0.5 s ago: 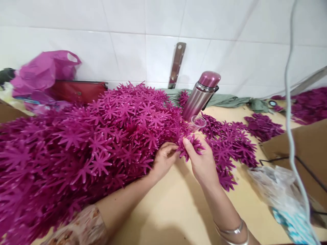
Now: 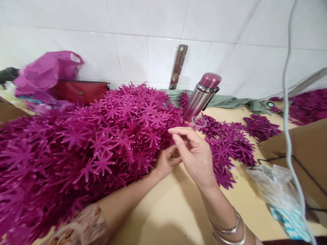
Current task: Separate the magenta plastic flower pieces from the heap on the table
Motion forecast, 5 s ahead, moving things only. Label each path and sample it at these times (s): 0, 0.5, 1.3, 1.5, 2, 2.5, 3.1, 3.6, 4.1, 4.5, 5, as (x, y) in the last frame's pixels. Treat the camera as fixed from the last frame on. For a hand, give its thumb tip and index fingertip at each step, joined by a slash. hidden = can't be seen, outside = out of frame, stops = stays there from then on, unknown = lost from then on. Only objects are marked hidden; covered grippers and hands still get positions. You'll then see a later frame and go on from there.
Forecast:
magenta plastic flower piece: hidden hidden hidden hidden (201, 146) (192, 151) hidden hidden hidden hidden hidden
left hand: (192, 151)/(189, 148) (184, 150)/(181, 146) (183, 150)/(183, 149) (185, 153)/(183, 151) (181, 149)/(178, 143) (177, 145)/(172, 139) (186, 156)/(184, 152) (185, 154)/(186, 154) (186, 155)/(185, 155) (189, 157)/(187, 156) (186, 155)/(185, 154)
right hand: (175, 135)/(169, 131) (187, 152)/(188, 150) (188, 153)/(190, 149) (190, 152)/(191, 155) (204, 150)/(202, 152) (189, 155)/(187, 150) (193, 152)/(193, 155) (190, 154)/(189, 154) (192, 154)/(190, 157) (191, 154)/(190, 154) (191, 154)/(190, 159)

